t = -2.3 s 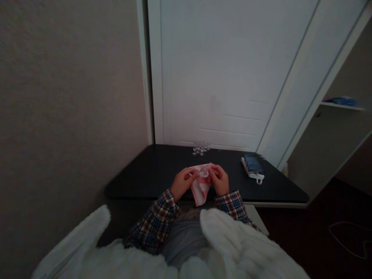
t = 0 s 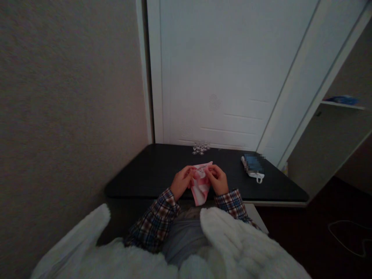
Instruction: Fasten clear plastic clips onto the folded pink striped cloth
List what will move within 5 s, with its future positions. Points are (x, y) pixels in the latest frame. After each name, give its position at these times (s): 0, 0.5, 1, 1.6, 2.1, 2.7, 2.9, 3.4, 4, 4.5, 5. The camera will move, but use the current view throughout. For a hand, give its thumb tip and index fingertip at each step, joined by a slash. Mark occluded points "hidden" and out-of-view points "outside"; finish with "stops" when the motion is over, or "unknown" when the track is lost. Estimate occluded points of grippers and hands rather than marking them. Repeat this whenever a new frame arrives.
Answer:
left hand: (196, 171)/(198, 170) (193, 170)/(193, 167) (200, 178)/(198, 173) (197, 175)/(196, 169) (196, 172)/(193, 168) (197, 176)/(199, 173) (199, 178)/(199, 173) (196, 172)/(197, 167) (192, 167)/(194, 164) (193, 169)/(192, 167) (194, 171)/(188, 167)
right hand: (207, 170)/(206, 171) (209, 169)/(209, 171) (203, 174)/(200, 167) (204, 173)/(201, 166) (208, 170)/(205, 167) (203, 172)/(202, 170) (201, 173)/(202, 173) (202, 174)/(203, 178) (202, 174)/(200, 176) (205, 172)/(201, 172) (208, 171)/(204, 167)

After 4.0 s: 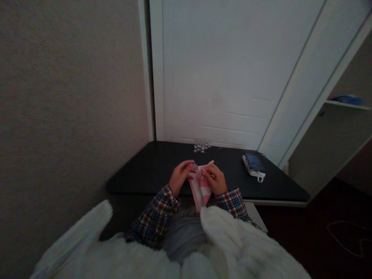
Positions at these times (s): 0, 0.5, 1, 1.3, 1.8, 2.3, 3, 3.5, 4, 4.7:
left hand: (193, 165)/(195, 162) (194, 167)/(193, 165) (195, 169)/(189, 165) (196, 171)/(189, 167) (197, 172)/(195, 167) (198, 176)/(197, 169) (199, 176)/(200, 170) (198, 175)/(198, 171) stops
right hand: (203, 172)/(201, 174) (206, 170)/(202, 170) (209, 169)/(204, 165) (209, 169)/(204, 165) stops

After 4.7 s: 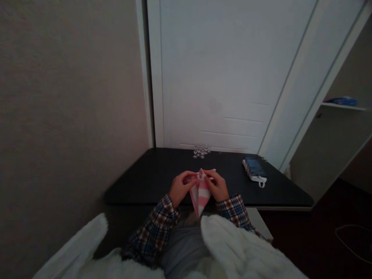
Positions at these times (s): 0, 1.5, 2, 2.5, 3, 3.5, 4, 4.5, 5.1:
right hand: (207, 177)/(202, 171) (207, 177)/(202, 172) (207, 178)/(201, 172) (207, 178)/(201, 173) (206, 178)/(201, 173) (202, 179)/(198, 175) (202, 180)/(198, 176) (202, 178)/(199, 179) (200, 181)/(198, 177)

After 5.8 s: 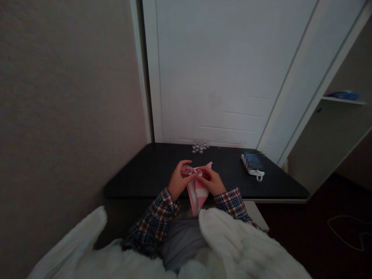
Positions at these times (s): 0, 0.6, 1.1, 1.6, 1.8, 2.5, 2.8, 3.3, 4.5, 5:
left hand: (197, 175)/(192, 163) (197, 174)/(194, 170) (198, 175)/(196, 170) (198, 176)/(194, 172) (197, 176)/(193, 171) (196, 175)/(193, 170) (195, 175)/(194, 170) (196, 176)/(195, 171) (197, 178)/(195, 173) (197, 176)/(192, 174)
right hand: (197, 177)/(196, 171) (200, 176)/(198, 169) (204, 172)/(205, 169) (205, 172)/(204, 167) (204, 172)/(201, 168) (198, 177)/(195, 172) (197, 179)/(193, 173) (195, 180)/(192, 172) (197, 179)/(195, 174) (199, 178)/(196, 174)

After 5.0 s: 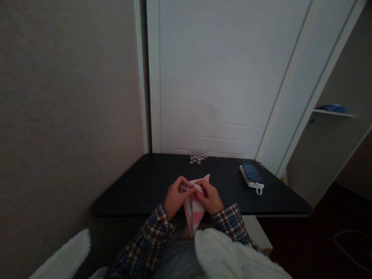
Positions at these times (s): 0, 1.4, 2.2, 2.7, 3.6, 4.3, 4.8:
pink and white striped cloth: (195, 206) (195, 201) (194, 203) (195, 201) (195, 201) stops
clear plastic clip: (187, 187) (194, 183) (192, 183) (194, 184) stops
right hand: (197, 192)/(194, 187) (205, 182)/(203, 182) (199, 187)/(197, 188) (203, 185)/(200, 186) (203, 184)/(201, 186) (205, 184)/(202, 185) (207, 182)/(203, 184)

